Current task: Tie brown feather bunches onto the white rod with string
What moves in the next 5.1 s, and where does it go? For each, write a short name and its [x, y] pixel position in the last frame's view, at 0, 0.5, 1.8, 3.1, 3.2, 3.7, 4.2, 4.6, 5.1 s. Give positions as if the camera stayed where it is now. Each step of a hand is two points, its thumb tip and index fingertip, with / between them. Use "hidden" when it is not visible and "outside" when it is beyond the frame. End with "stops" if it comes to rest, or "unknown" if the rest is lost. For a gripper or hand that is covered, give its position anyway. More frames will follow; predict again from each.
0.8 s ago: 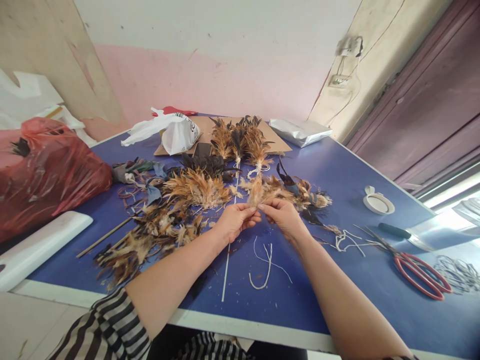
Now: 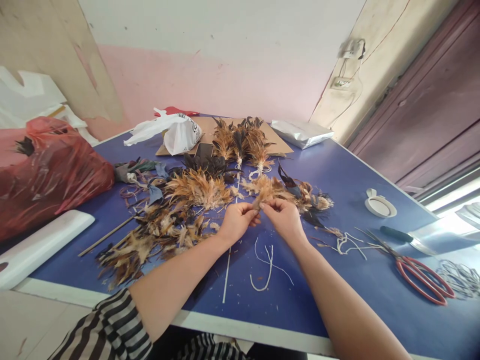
brown feather bunch: [263, 194] [260, 198] [261, 198] [264, 198] [264, 198] [251, 192] [250, 192] [252, 194] [256, 196]
right hand: [262, 205]/[264, 210] [261, 208]/[262, 212] [261, 208]/[264, 211] [261, 209]/[262, 214] [260, 209]/[262, 214] [289, 207]/[289, 210] [283, 217]/[284, 221] [275, 205]/[279, 207] [261, 208]/[263, 210]

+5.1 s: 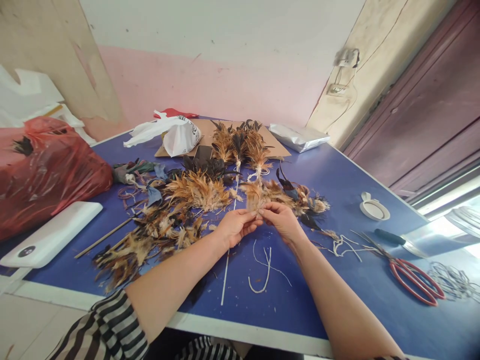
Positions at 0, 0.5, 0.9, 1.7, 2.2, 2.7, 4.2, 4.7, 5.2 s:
brown feather bunch: [255, 199] [252, 193] [257, 194] [256, 196] [262, 197] [259, 200] [237, 189] stops
left hand: [257, 214]/[259, 214] [252, 215]/[249, 212] [255, 217]/[258, 214] [257, 213]/[259, 214] [259, 215]/[259, 215] [262, 217]/[262, 220] [245, 201]/[247, 201] stops
right hand: [259, 211]/[261, 212] [268, 212]/[270, 214] [264, 208]/[262, 210] [260, 210]/[262, 215] [260, 211]/[264, 212] [260, 211]/[263, 215] [274, 212]/[274, 213] [274, 213]/[274, 215] [272, 213]/[270, 215]

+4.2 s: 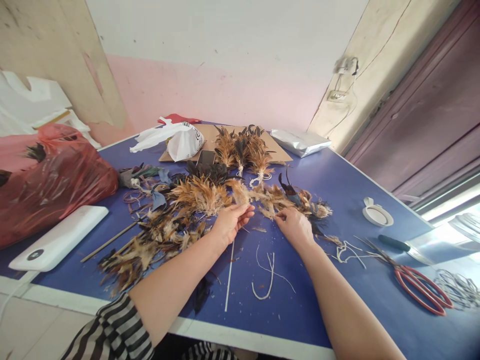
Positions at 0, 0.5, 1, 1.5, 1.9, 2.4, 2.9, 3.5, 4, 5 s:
brown feather bunch: [240, 194] [240, 194] [243, 194] [244, 193] [246, 193] [239, 188] [248, 193] [249, 193] [258, 202] [261, 200]
left hand: [248, 205]/[250, 206] [249, 206]/[250, 206] [251, 206]/[252, 205] [249, 206]/[250, 205] [249, 206]/[251, 206] [241, 200]/[242, 199] [250, 206]/[252, 205] [251, 205]/[254, 203] [258, 214]/[259, 216] [258, 213]/[258, 215]
right hand: [276, 217]/[276, 218] [277, 218]/[276, 220] [275, 218]/[273, 220] [273, 218]/[269, 210] [263, 223]/[258, 214] [269, 227]/[265, 220] [264, 227]/[264, 230] [258, 226]/[261, 228] [264, 215]/[267, 217] [266, 212]/[267, 214]

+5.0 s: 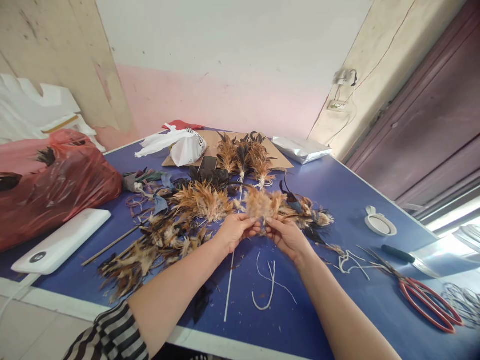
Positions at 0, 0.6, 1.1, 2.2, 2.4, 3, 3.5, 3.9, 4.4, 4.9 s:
brown feather bunch: [262, 207] [261, 206] [257, 204] [244, 195] [246, 196] [262, 205] [263, 207] [271, 209] [274, 212] [270, 212]
left hand: [259, 220]/[259, 222] [263, 222]/[262, 222] [263, 221]/[262, 222] [250, 210]/[249, 212] [253, 212]/[252, 214] [264, 223]/[265, 223] [264, 222]/[265, 221] [268, 226]/[267, 229] [267, 229]/[270, 234] [267, 228]/[264, 234]
right hand: [267, 219]/[268, 221] [262, 220]/[267, 221] [262, 218]/[266, 220] [277, 222]/[276, 216] [271, 223]/[269, 218] [265, 220]/[269, 222] [264, 219]/[268, 223] [263, 224]/[263, 222] stops

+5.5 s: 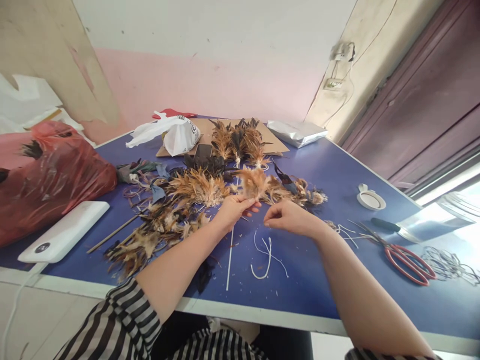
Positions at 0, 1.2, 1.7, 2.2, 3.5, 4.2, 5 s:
brown feather bunch: [253, 185] [260, 188] [254, 187] [257, 188] [256, 191] [261, 191] [269, 191]
thin white string: [270, 255] [269, 212] [262, 208] [255, 223] [262, 212] [260, 210] [259, 207]
left hand: [257, 200]/[259, 203] [261, 206]/[262, 208] [257, 204]/[257, 208] [257, 204]/[259, 207] [255, 207]/[256, 209] [263, 226]/[258, 234] [259, 205]/[257, 207]
right hand: [268, 225]/[267, 228] [270, 211]/[272, 212] [266, 210]/[267, 212] [261, 214]/[258, 203] [267, 212]/[266, 216] [261, 216]/[261, 220] [263, 210]/[261, 212]

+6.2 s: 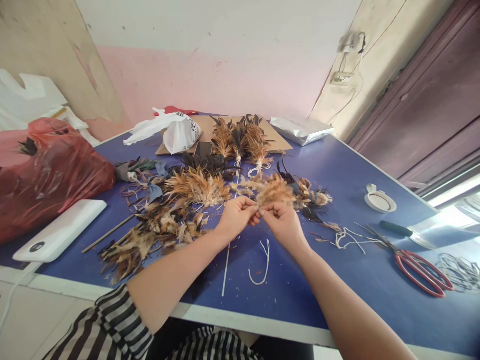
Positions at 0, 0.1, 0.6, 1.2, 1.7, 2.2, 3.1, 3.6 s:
brown feather bunch: [274, 194] [274, 196] [288, 238] [264, 191] [263, 194] [266, 196] [264, 207] [261, 207]
thin white string: [259, 208] [259, 210] [267, 226] [262, 210] [261, 214] [256, 216] [260, 218] [262, 215]
left hand: [261, 207]/[258, 208] [260, 209]/[258, 210] [268, 228]/[266, 230] [258, 210]/[259, 209] [257, 211]/[263, 212] [257, 212]/[260, 212] [264, 219]/[259, 212] [265, 217]/[263, 220]
right hand: [260, 211]/[263, 216] [262, 213]/[263, 218] [269, 221]/[269, 224] [266, 212]/[266, 214] [265, 214]/[266, 212] [262, 217]/[255, 218] [264, 207]/[268, 212] [263, 206]/[266, 211]

